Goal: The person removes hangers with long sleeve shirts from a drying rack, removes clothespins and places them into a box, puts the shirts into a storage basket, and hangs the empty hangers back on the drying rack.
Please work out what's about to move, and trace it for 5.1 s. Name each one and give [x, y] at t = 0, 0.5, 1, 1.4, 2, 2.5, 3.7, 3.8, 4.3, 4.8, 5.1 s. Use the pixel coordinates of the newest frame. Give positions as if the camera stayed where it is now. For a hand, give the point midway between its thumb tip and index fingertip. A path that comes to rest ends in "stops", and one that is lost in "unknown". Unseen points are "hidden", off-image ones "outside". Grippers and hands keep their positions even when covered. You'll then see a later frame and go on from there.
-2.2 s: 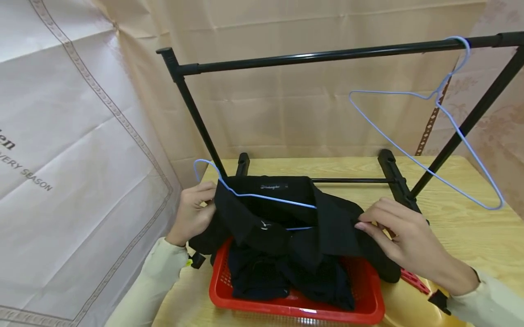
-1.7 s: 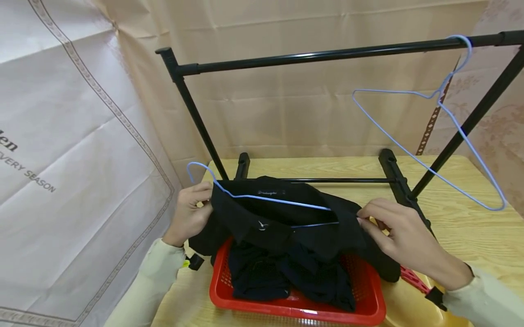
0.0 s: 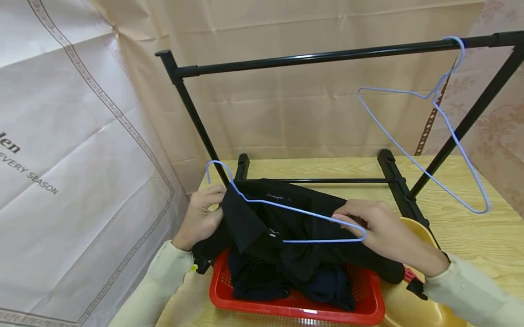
blue wire hanger: [264, 213] [264, 215] [264, 215] [266, 216] [270, 213] [279, 209] [313, 201] [315, 201] [327, 198] [337, 194] [346, 185]
left hand: [233, 206] [234, 207] [237, 205] [238, 207] [241, 207] [238, 213] [231, 216] [230, 215] [226, 212] [229, 214] [231, 219]
right hand: [335, 223] [334, 223] [319, 228] [312, 227] [325, 219] [341, 215] [384, 210] [386, 210] [400, 210] [413, 207] [422, 202]

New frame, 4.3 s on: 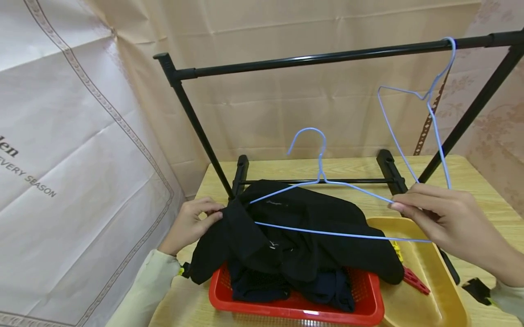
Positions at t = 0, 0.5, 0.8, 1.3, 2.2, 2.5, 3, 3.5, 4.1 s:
blue wire hanger: [324, 199] [335, 195] [343, 186] [344, 186] [344, 188] [343, 189] [343, 185] [347, 182] [351, 173]
left hand: [225, 213] [229, 215] [230, 220] [232, 231] [219, 213] [211, 190] [208, 159] [214, 151] [215, 152]
right hand: [397, 210] [410, 207] [418, 203] [417, 206] [417, 208] [416, 208] [415, 206] [418, 204] [423, 193]

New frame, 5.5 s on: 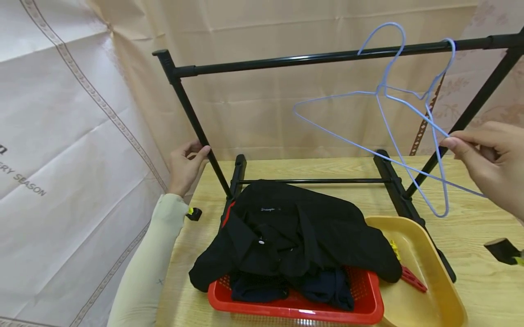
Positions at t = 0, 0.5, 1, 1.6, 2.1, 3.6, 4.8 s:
blue wire hanger: [381, 116] [394, 107] [390, 117] [388, 123] [386, 125] [382, 121] [382, 121]
left hand: [209, 145] [208, 145] [208, 145] [208, 144] [208, 145] [223, 219] [216, 240]
right hand: [448, 139] [456, 130] [449, 139] [440, 151] [433, 155] [377, 233] [371, 239]

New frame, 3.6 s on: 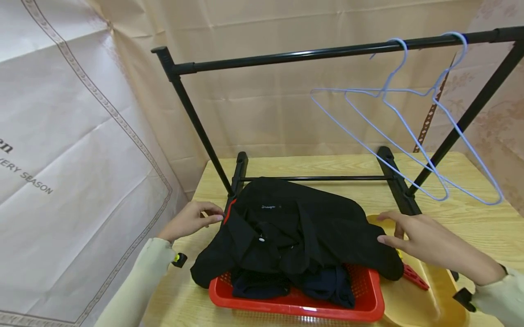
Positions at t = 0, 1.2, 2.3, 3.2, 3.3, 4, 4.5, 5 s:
left hand: [225, 216] [217, 237] [261, 244] [251, 223] [248, 210] [252, 194] [257, 188] [257, 186]
right hand: [378, 231] [373, 237] [314, 251] [332, 218] [338, 210] [347, 197] [341, 195] [329, 192]

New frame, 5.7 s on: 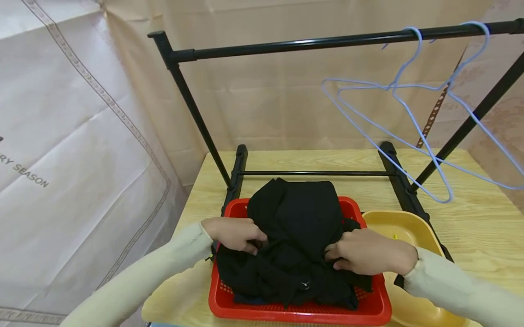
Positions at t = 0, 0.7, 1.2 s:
left hand: [260, 253] [257, 228] [255, 184]
right hand: [332, 266] [328, 237] [337, 189]

